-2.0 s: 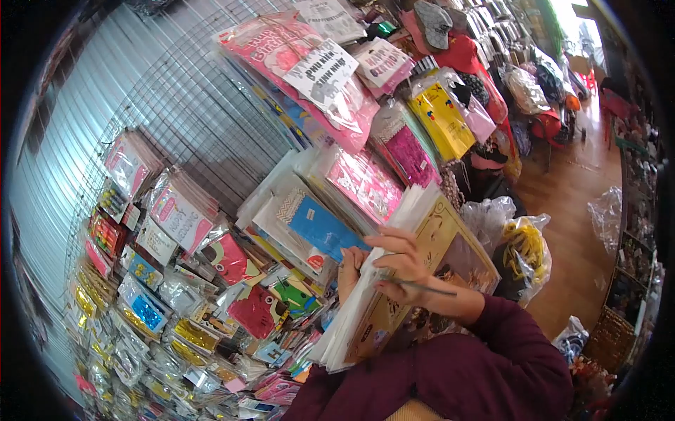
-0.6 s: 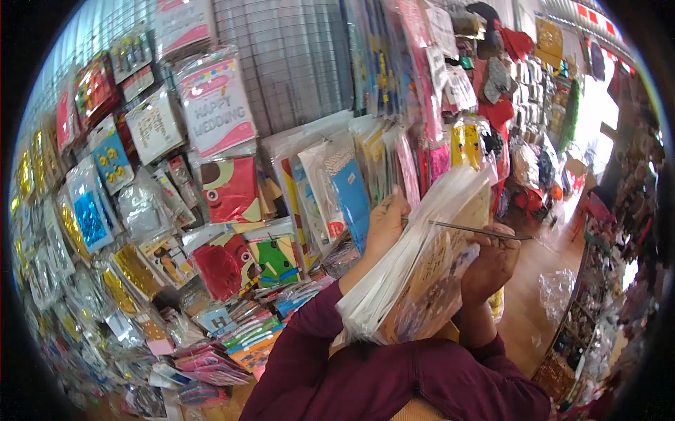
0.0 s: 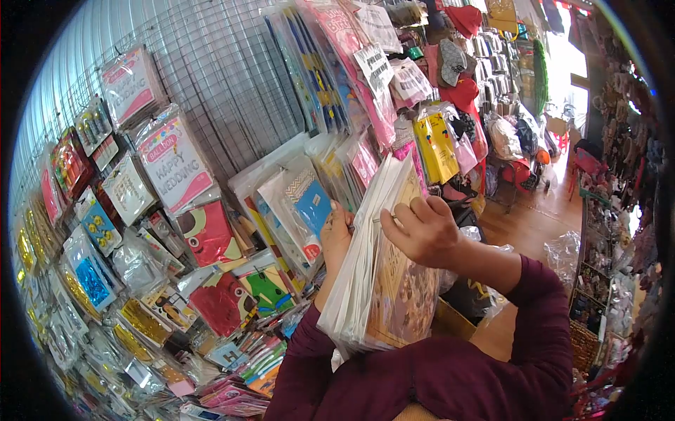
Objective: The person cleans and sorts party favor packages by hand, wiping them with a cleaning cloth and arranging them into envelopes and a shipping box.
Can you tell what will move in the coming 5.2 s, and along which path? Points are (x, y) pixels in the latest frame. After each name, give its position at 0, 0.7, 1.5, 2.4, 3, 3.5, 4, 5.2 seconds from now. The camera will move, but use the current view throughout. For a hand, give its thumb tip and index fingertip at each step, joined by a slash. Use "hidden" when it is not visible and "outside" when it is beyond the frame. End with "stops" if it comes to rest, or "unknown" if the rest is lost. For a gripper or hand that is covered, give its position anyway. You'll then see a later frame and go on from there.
stack of gold birthday balloon packages on a metal hook: (382, 263) (297, 238) (348, 111) (344, 95) (301, 78) (274, 59) (267, 54) (255, 60)
left hand: (331, 200)/(347, 224) (253, 150)/(260, 133) (179, 308)/(169, 260) (186, 189)/(178, 167) (193, 162)/(190, 144) (186, 164)/(183, 145) (181, 167)/(181, 152) (180, 157)/(182, 146)
right hand: (404, 231)/(398, 213) (326, 97)/(322, 93) unknown

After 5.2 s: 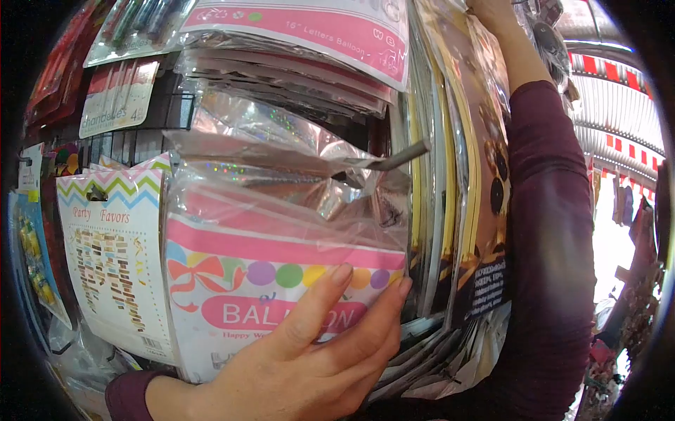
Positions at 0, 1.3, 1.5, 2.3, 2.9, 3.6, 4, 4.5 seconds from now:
stack of gold birthday balloon packages on a metal hook: (462, 168) (449, 178) (445, 176) (438, 176) (436, 167) (435, 175) (432, 172) (496, 171)
left hand: (359, 351)/(379, 321) (370, 365)/(376, 347) (377, 366)/(377, 350) (374, 385)/(396, 368) (381, 396)/(402, 369) (385, 382)/(392, 374) (382, 399)/(408, 373) outside
right hand: (474, 9)/(479, 10) (477, 18)/(480, 22) (487, 18)/(488, 13) (500, 3)/(494, 14) (491, 11)/(490, 13) (504, 3)/(498, 12) (482, 15)/(488, 14) (636, 107)/(629, 113)

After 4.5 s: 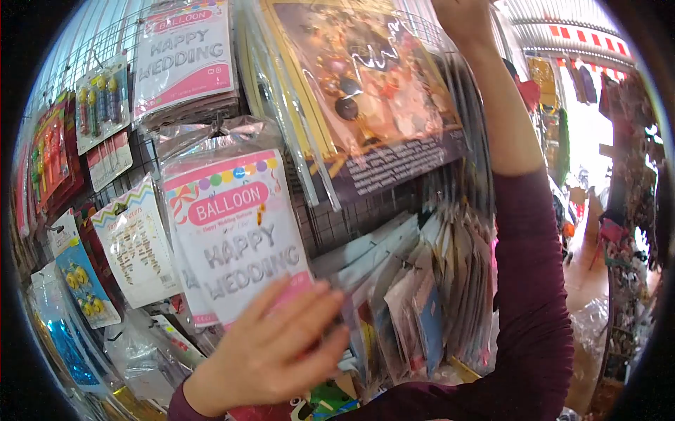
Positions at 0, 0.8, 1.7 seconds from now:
left hand: (330, 363)/(336, 332) outside outside/(432, 408)
right hand: outside (639, 143)/(628, 149) outside

